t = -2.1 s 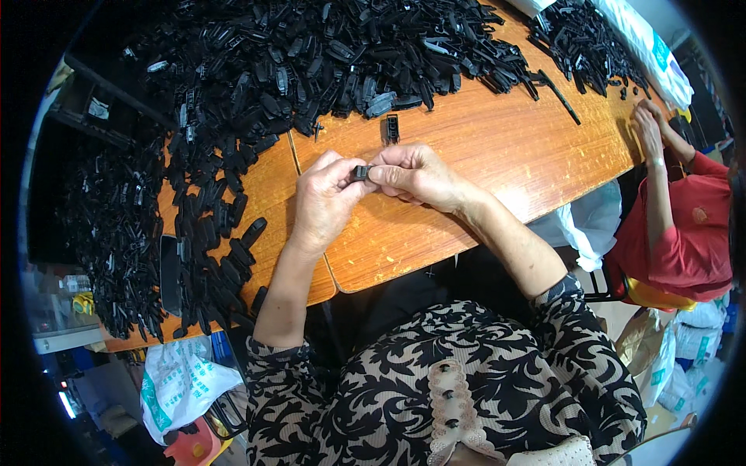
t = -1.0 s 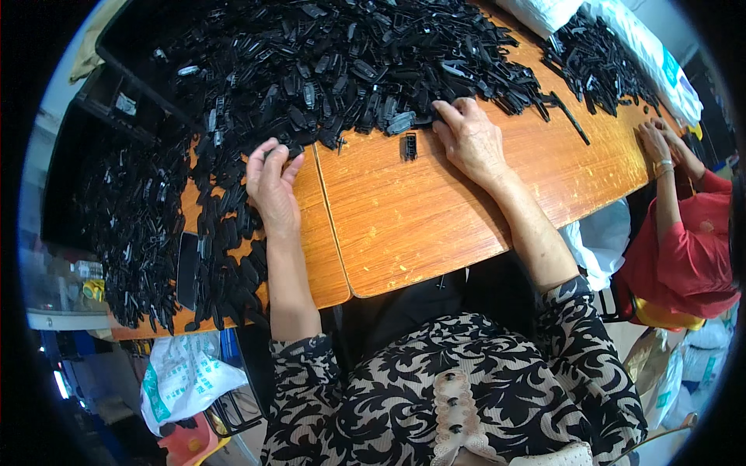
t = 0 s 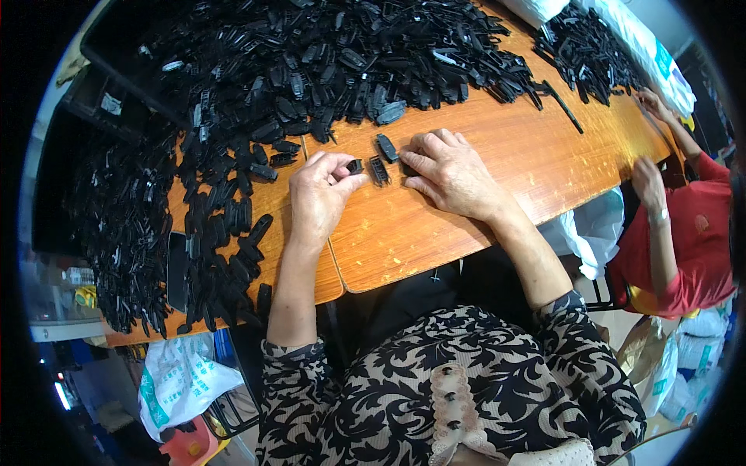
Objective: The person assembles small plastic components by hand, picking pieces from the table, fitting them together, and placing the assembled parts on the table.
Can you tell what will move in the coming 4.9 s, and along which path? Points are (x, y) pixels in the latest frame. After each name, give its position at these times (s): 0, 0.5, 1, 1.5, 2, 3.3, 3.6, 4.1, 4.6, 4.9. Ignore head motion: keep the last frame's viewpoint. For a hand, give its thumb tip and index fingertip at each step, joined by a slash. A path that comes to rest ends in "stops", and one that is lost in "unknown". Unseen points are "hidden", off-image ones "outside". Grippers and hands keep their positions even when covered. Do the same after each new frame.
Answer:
ribbed black plastic clip piece: (379, 170) (379, 170) (379, 170) (379, 170) (379, 170) (379, 170) (376, 167) (386, 173) (398, 177) (400, 179)
oval black plastic shell: (354, 167) (390, 187) (391, 186) (395, 187) (390, 190) hidden hidden hidden hidden hidden
black plastic clip lever: (408, 169) (412, 189) (401, 189) (403, 189) hidden hidden hidden hidden hidden hidden
black plastic clip lever: hidden hidden hidden hidden hidden (479, 117) (445, 150) (416, 160) (406, 178) (408, 179)
oval black plastic shell: hidden hidden hidden hidden hidden (355, 161) (357, 175) (361, 175) (370, 178) (371, 179)
left hand: (361, 179)/(351, 160) (393, 201)/(391, 182) (393, 201)/(392, 183) (400, 203)/(396, 183) (397, 200)/(397, 181) (389, 151)/(358, 156) (384, 177)/(373, 156) (390, 188)/(385, 171) (401, 190)/(398, 173) (403, 191)/(399, 175)
right hand: (413, 177)/(406, 157) (403, 168)/(404, 194) (401, 181)/(403, 197) (405, 181)/(406, 197) (397, 189)/(405, 203) (483, 129)/(491, 116) (449, 167)/(450, 147) (431, 160)/(428, 145) (408, 175)/(404, 188) (410, 173)/(409, 186)

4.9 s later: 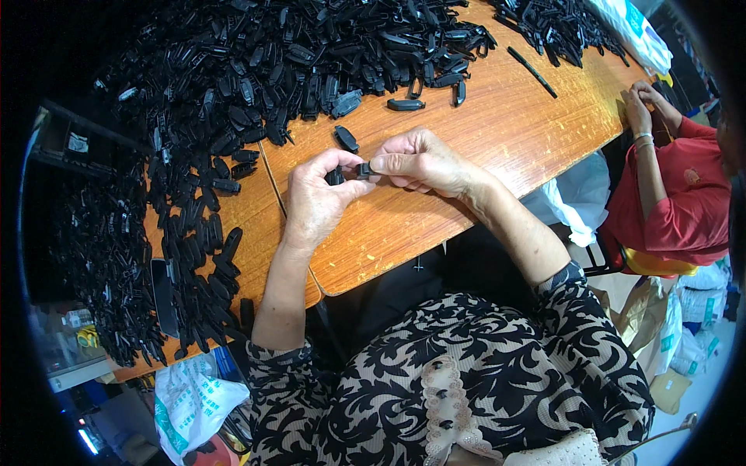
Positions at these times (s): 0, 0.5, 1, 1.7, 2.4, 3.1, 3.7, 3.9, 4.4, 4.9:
ribbed black plastic clip piece: (362, 171) (362, 174) (357, 175) (362, 175) (335, 189) hidden hidden hidden hidden hidden
black plastic clip lever: (406, 104) (406, 104) (406, 104) (406, 104) (406, 104) (418, 130) (381, 145) (357, 169) (364, 163) (359, 168)
oval black plastic shell: hidden hidden hidden hidden hidden hidden (295, 168) (316, 180) (318, 159) (351, 170)
left hand: (368, 183)/(362, 167) (370, 185)/(363, 169) (366, 183)/(359, 170) (373, 192)/(362, 172) (354, 197)/(348, 186) (225, 228)/(211, 208) (304, 178)/(295, 182) (322, 180)/(313, 176) (324, 171)/(303, 158) (357, 184)/(354, 162)
right hand: (371, 163)/(373, 178) (368, 169)/(375, 183) (371, 169)/(386, 185) (375, 174)/(377, 187) (394, 143)/(392, 136) (403, 132)/(416, 114) (382, 147)/(382, 145) (355, 157)/(361, 170) (359, 166)/(355, 160) (359, 163)/(360, 172)

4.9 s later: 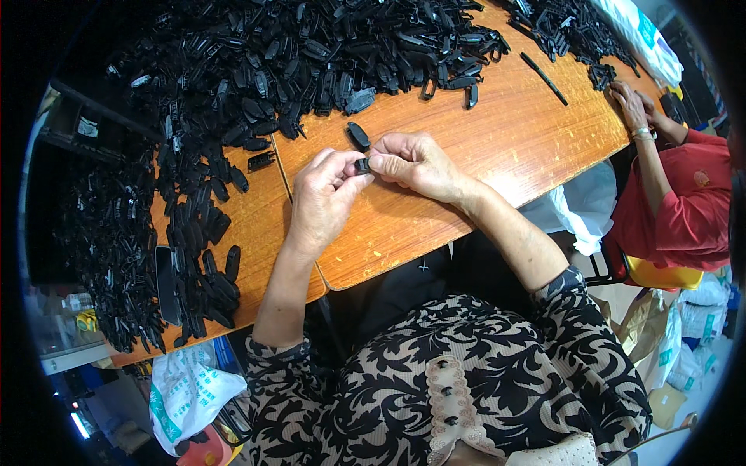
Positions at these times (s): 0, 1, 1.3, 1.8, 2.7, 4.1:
oval black plastic shell: (361, 167) (355, 175) (243, 160) hidden hidden hidden
black plastic clip lever: hidden hidden (469, 99) (413, 129) (376, 161) (376, 180)
oval black plastic shell: hidden hidden hidden (262, 157) (333, 168) (369, 182)
oval black plastic shell: hidden hidden hidden (282, 175) (281, 157) (281, 157)
left hand: (367, 181)/(365, 158) (364, 190)/(365, 165) (225, 139)/(242, 149) (278, 150)/(263, 154) (358, 172)/(348, 165) (376, 186)/(371, 174)
right hand: (370, 159)/(371, 169) (367, 174)/(377, 189) (466, 94)/(470, 82) (412, 141)/(416, 127) (363, 168)/(365, 181) (379, 179)/(394, 196)

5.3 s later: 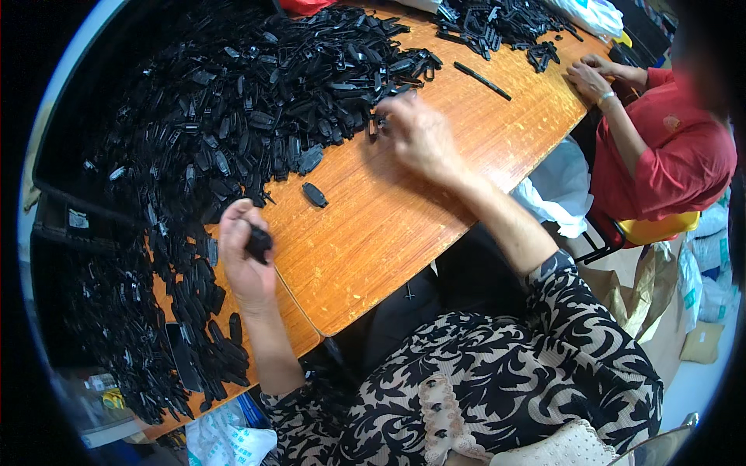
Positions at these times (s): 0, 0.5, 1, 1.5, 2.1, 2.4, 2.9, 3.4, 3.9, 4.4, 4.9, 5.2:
oval black plastic shell: (315, 195) (315, 195) (315, 195) (315, 195) (315, 195) (315, 195) (315, 195) (315, 195) (315, 195) (315, 195) (317, 213) (334, 223)
oval black plastic shell: hidden (254, 230) (322, 221) (323, 220) (329, 223) (332, 223) (333, 226) (334, 234) (294, 250) hidden hidden hidden
slotted black plastic clip lever: hidden hidden (423, 130) (423, 130) (388, 175) (346, 216) (338, 226) hidden hidden hidden hidden hidden
black plastic clip lever: hidden hidden hidden (341, 184) (344, 187) (344, 187) (344, 187) (344, 187) (344, 187) (347, 190) (336, 198) (333, 218)
left hand: (240, 216)/(245, 200) (253, 239)/(245, 226) (327, 235)/(313, 233) (331, 235)/(322, 209) (339, 235)/(331, 219) (340, 235)/(330, 220) (344, 235)/(334, 219) (344, 243)/(334, 227) (300, 258)/(295, 243) (258, 239)/(256, 210) (311, 222)/(313, 211) (324, 227)/(330, 217)
right hand: (381, 127)/(383, 112) (375, 153)/(368, 133) (368, 181)/(363, 168) (360, 171)/(355, 163) (403, 180)/(403, 165) (355, 227)/(344, 222) (336, 224)/(351, 235) (335, 235)/(344, 233) (347, 209)/(350, 199) (358, 195)/(361, 182) (348, 199)/(344, 190) (342, 218)/(343, 228)

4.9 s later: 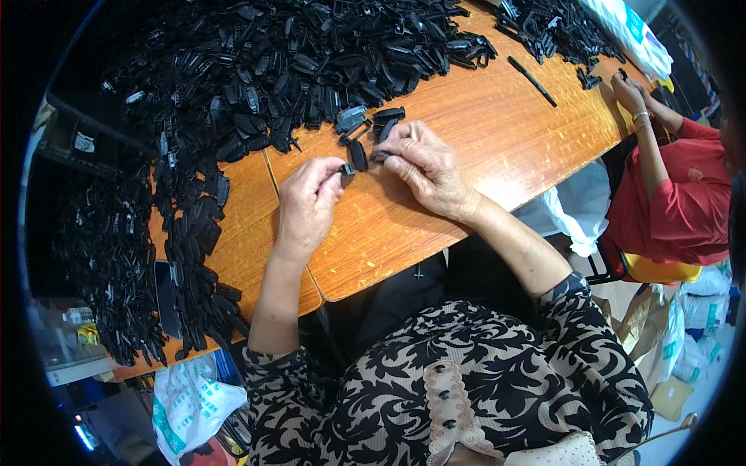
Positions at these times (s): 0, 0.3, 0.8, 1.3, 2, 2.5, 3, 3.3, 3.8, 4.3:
oval black plastic shell: (345, 170) (362, 183) (359, 188) (372, 188) hidden hidden hidden hidden hidden hidden
oval black plastic shell: (358, 155) (358, 155) (358, 155) (358, 155) (358, 155) (350, 171) (358, 172) (348, 167) (358, 176) (361, 188)
black plastic clip lever: (380, 155) (370, 175) hidden hidden hidden hidden hidden hidden hidden hidden
black plastic clip lever: hidden (399, 133) (399, 133) (399, 133) (399, 152) (414, 129) (377, 169) (373, 171) (366, 176) hidden
left hand: (337, 178)/(342, 167) (349, 186)/(357, 177) (349, 186)/(359, 177) (369, 205)/(386, 183) (340, 170)/(363, 145) (349, 181)/(348, 165) (358, 188)/(349, 180) (348, 182)/(346, 162) (362, 190)/(364, 170) (359, 195)/(365, 177)
right hand: (385, 161)/(382, 151) (373, 179)/(371, 190) (366, 189)/(386, 205) (380, 192)/(386, 205) (400, 157)/(416, 155) (405, 138)/(418, 128) (401, 187)/(390, 171) (404, 195)/(375, 183) (368, 177)/(374, 190) (368, 186)/(379, 200)

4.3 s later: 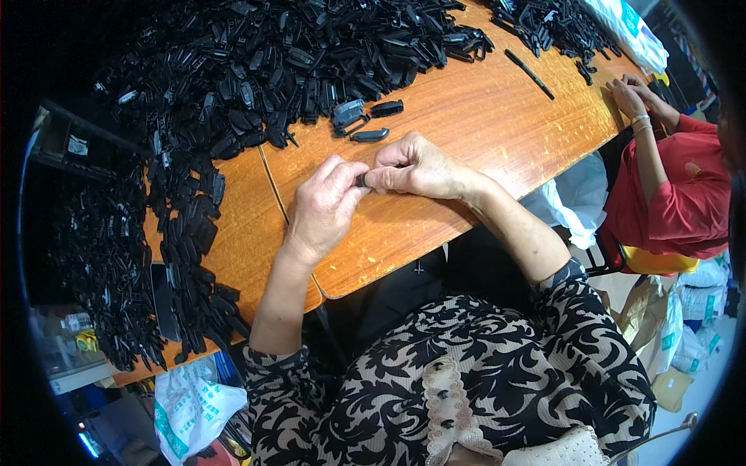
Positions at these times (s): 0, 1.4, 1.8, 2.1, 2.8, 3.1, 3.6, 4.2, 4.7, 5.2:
black plastic clip lever: (369, 135) hidden (365, 143) (367, 143) (358, 148) (354, 151) (354, 151) (354, 151) (350, 149) (345, 178)
slotted black plastic clip lever: (357, 125) (358, 128) (358, 186) (358, 186) (351, 180) (330, 184) (330, 193) hidden hidden hidden
oval black plastic shell: hidden hidden hidden (297, 177) (310, 182) (322, 192) (323, 195) (332, 202) (286, 174) hidden
left hand: (358, 189)/(364, 170) (202, 251)/(187, 244) (256, 163)/(253, 137) (277, 174)/(272, 161) (306, 190)/(298, 159) (315, 198)/(322, 172) (314, 195)/(323, 176) (316, 199)/(317, 179) (281, 175)/(285, 160) (262, 183)/(255, 166)
right hand: (368, 179)/(379, 193) (382, 143)/(376, 125) (382, 148)/(376, 132) (380, 150)/(376, 133) (353, 198)/(348, 178) (329, 183)/(330, 194) (329, 189)/(343, 203) (335, 204)/(333, 206) (341, 159)/(363, 157) (355, 182)/(359, 168)

